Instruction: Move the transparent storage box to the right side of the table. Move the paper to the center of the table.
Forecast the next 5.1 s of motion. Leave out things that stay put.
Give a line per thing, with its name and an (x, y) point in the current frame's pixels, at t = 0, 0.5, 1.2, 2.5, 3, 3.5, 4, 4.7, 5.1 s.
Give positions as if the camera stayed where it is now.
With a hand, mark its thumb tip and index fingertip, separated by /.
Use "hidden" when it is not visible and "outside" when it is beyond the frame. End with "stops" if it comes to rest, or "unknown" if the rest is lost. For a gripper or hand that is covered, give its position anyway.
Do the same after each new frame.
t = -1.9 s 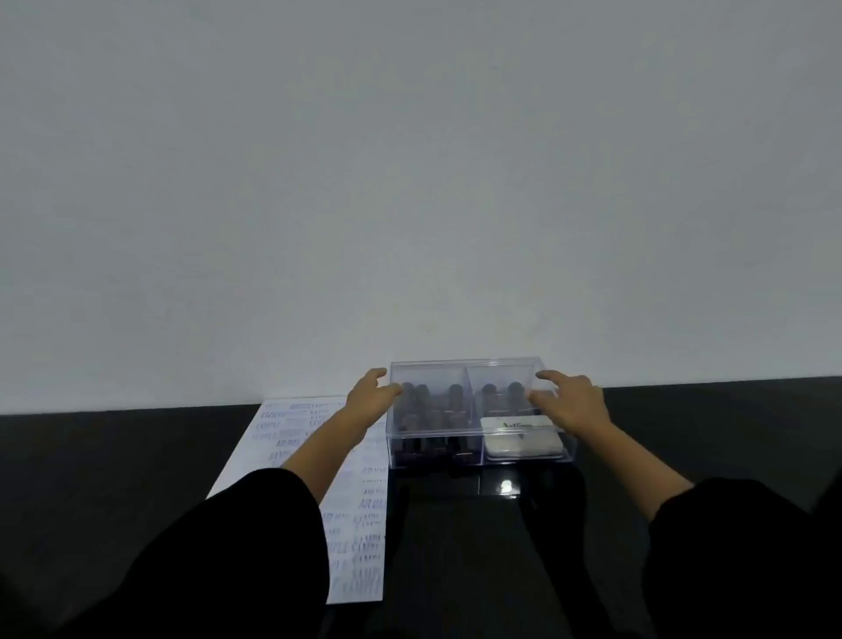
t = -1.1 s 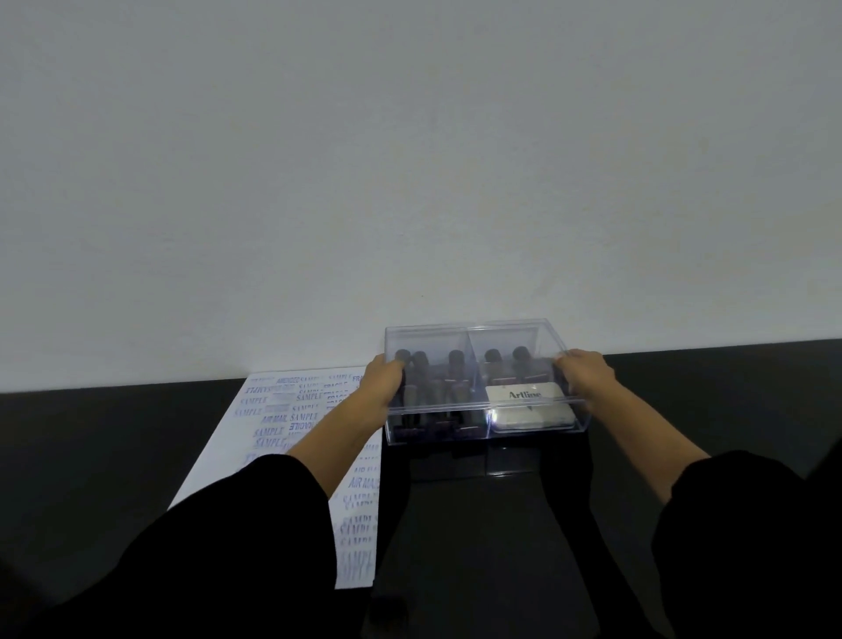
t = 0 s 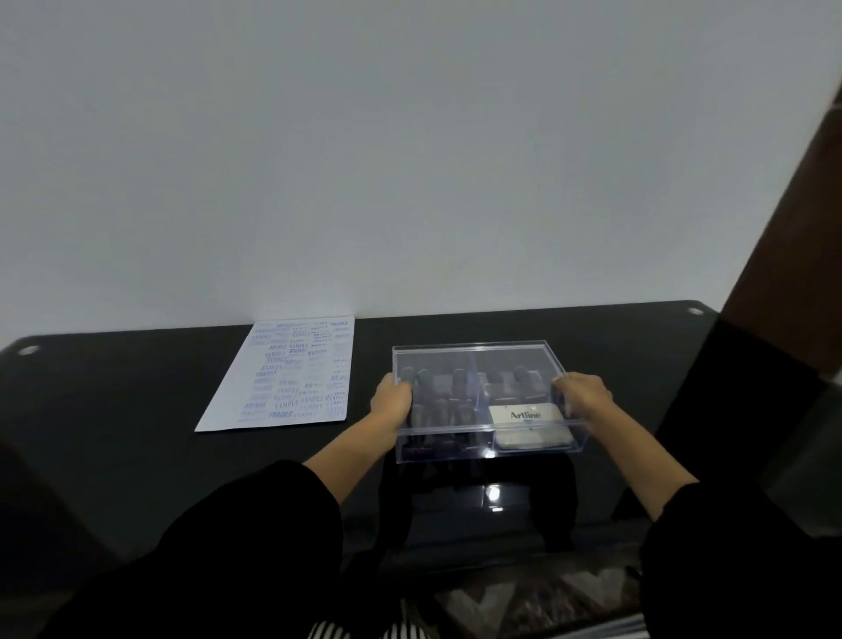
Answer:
stamped white paper sheets: (289, 370) (289, 370) (289, 370) (297, 373) (293, 373) (272, 364) (278, 434) (284, 460) (280, 461)
Artline ink pad tin: (530, 426) (517, 423) (514, 426) hidden hidden (513, 424) stops
left hand: (405, 378)/(413, 377) (399, 383)/(406, 382) (400, 381)/(384, 378) (228, 367)/(215, 366) (222, 364)/(235, 356) (193, 368)/(202, 355) (188, 447)/(202, 432) (202, 465)/(209, 463) (225, 431)/(227, 421)
right hand: (558, 392)/(548, 395) (543, 391)/(537, 395) (533, 378)/(536, 372) (326, 352)/(336, 353) (333, 361)/(350, 354) (323, 366)/(320, 361) (340, 430)/(344, 426) (344, 440)/(349, 448) (332, 420)/(344, 402)

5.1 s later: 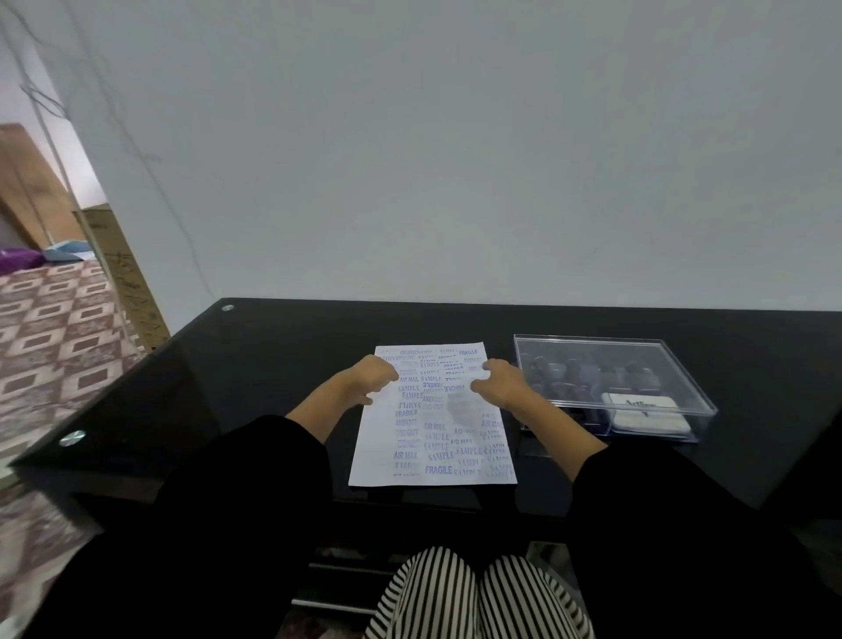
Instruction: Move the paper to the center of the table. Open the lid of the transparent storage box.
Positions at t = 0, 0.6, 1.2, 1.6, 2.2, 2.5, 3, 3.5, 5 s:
transparent box lid: (605, 372) (605, 372) (596, 373) (601, 337) (570, 301) (563, 321) (564, 330) (563, 337) (573, 334)
stamped white paper sheets: (432, 410) (407, 390) stops
left hand: (394, 377)/(390, 371) (529, 350)/(530, 353) (556, 351)/(540, 347) (559, 312)/(538, 308) (531, 272)/(521, 279) (527, 293)/(529, 301) (531, 296)/(520, 304) (533, 307)/(517, 313) (621, 401)/(629, 387)
right hand: (476, 382)/(483, 369) (646, 347)/(650, 332) (651, 362)/(675, 355) (667, 322)/(688, 316) (621, 286)/(639, 277) (608, 307)/(623, 304) (601, 315)/(623, 312) (605, 320)/(628, 316) (653, 404)/(664, 402)

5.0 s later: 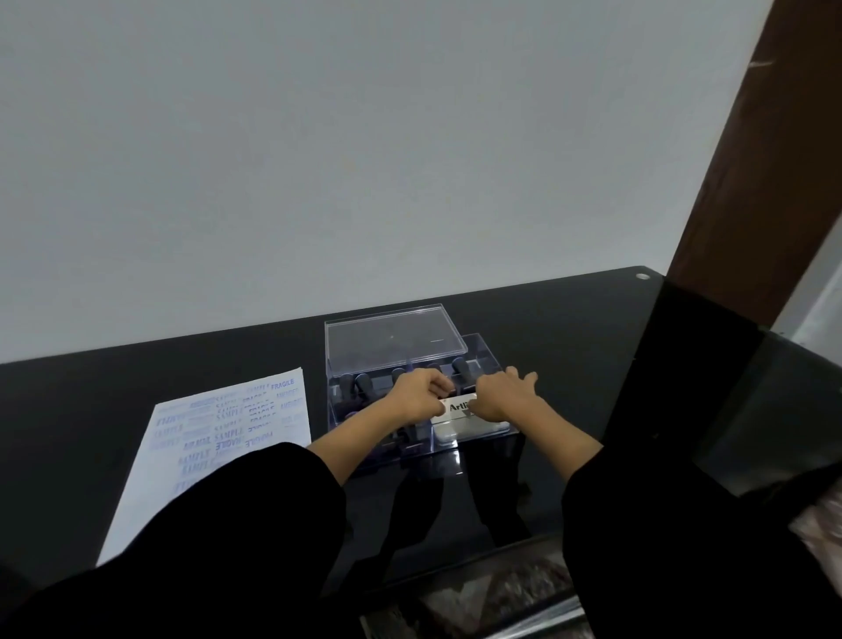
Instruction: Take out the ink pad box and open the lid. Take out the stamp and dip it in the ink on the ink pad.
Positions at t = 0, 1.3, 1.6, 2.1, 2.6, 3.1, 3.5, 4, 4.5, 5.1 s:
Artline ink pad tin: (466, 415) (464, 406) (459, 396) (471, 391) (461, 469) (456, 485) (450, 488) (448, 489) (444, 482) (443, 481)
left hand: (440, 410)/(448, 390) (456, 415)/(454, 379) (468, 425)/(454, 377) (472, 427)/(464, 369) (465, 503)/(458, 445) (454, 505)/(456, 457) (436, 460)/(446, 452) (416, 427)/(424, 421) (419, 411)/(410, 399) (381, 392)/(389, 386)
right hand: (472, 404)/(485, 396) (453, 366)/(479, 354) (468, 374)/(469, 341) (491, 376)/(489, 348) (472, 483)/(470, 438) (471, 523)/(457, 456) (467, 463)/(465, 454) (467, 422)/(467, 420) (468, 415)/(462, 412) (481, 375)/(466, 373)

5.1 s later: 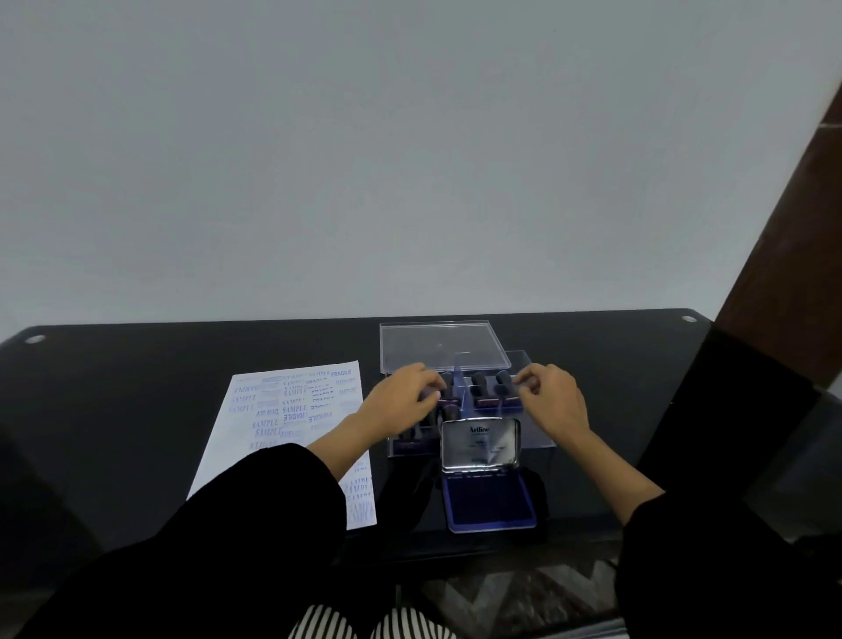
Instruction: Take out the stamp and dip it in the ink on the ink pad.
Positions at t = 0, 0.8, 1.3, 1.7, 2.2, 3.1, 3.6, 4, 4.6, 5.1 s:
black stamp with blue top: (505, 385) (505, 393) (507, 366) (527, 361) (506, 451) (480, 486) stops
left hand: (438, 389)/(443, 385) (476, 377)/(473, 360) (476, 371)/(479, 352) (487, 359)/(493, 337) (462, 446)/(467, 415) (474, 537)/(433, 446) (474, 536)/(440, 452) (458, 529)/(438, 466) (448, 531)/(435, 470) (448, 531)/(435, 470)
right hand: (528, 386)/(514, 384) (498, 373)/(504, 365) (505, 358)/(501, 347) (521, 351)/(524, 336) (491, 448)/(494, 430) (477, 488)/(469, 464) (479, 487)/(467, 462) (474, 479)/(468, 457) stops

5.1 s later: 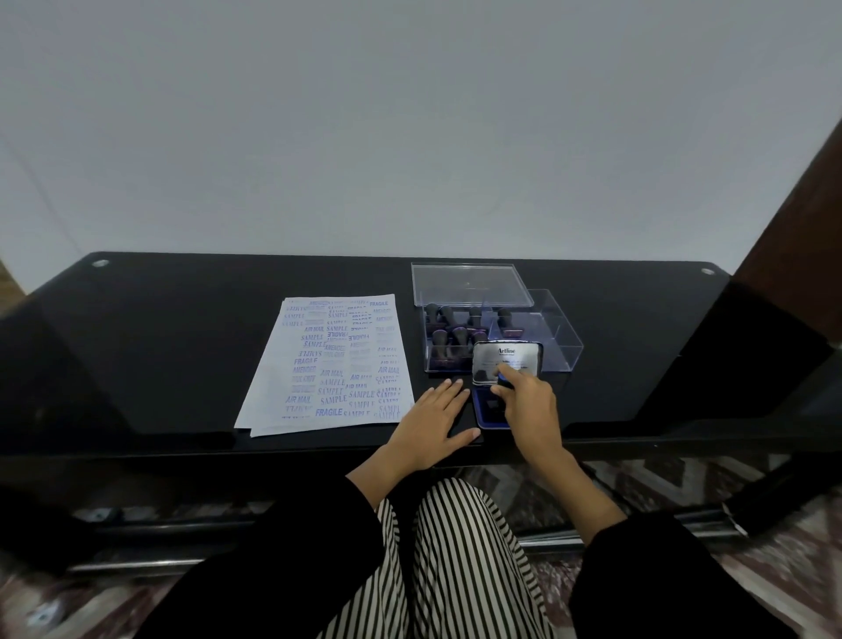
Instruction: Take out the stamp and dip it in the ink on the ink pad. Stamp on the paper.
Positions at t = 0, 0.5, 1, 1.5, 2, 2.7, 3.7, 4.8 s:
black stamp with blue top: (504, 390) (505, 390) (506, 391) (505, 391) (501, 386) (305, 282) (289, 319) (286, 320)
left hand: (477, 427)/(466, 382) (477, 426)/(467, 383) (414, 390)/(396, 361) (413, 399)/(400, 362) (408, 364)/(401, 339) (269, 328)/(256, 308) (278, 341)/(261, 319) (278, 341)/(261, 319)
right hand: (501, 384)/(496, 372) (501, 387)/(498, 369) (501, 386)/(498, 373) (504, 386)/(499, 368) (494, 378)/(494, 368) (295, 273)/(296, 269) (277, 312)/(284, 300) (278, 313)/(282, 300)

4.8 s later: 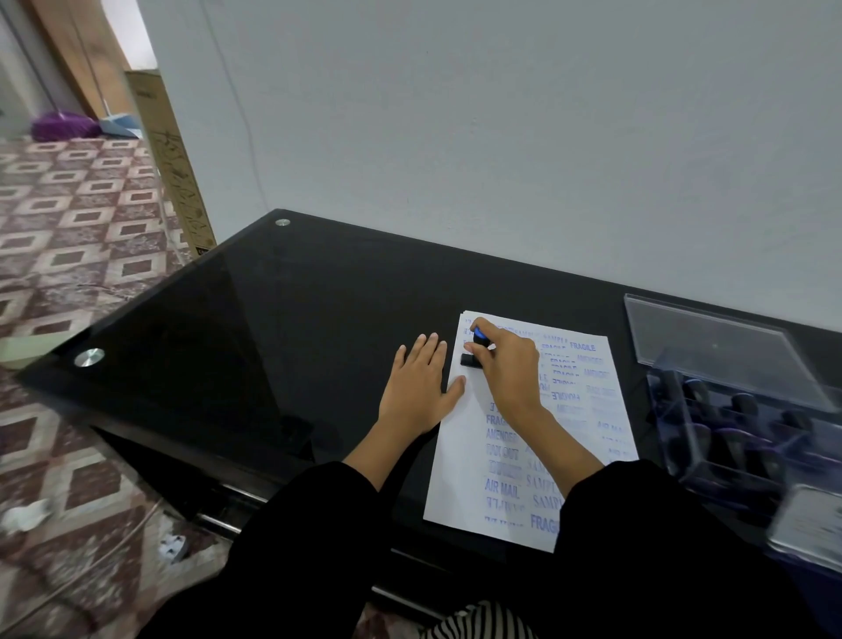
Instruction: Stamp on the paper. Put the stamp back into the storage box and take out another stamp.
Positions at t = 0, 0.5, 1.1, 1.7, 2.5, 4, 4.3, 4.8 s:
black stamp with blue top: (478, 348) (477, 347) (478, 348) (476, 348) (484, 346) outside outside hidden
left hand: (460, 371)/(441, 334) (460, 371)/(441, 332) (461, 370)/(442, 333) (461, 371)/(441, 333) (461, 371)/(442, 334) (823, 614)/(797, 553) (794, 605)/(776, 543) (813, 623)/(757, 543)
right hand: (472, 338)/(476, 319) (472, 341)/(477, 318) (472, 341)/(479, 315) (471, 340)/(475, 315) (480, 327)/(486, 314) outside outside (819, 557)/outside

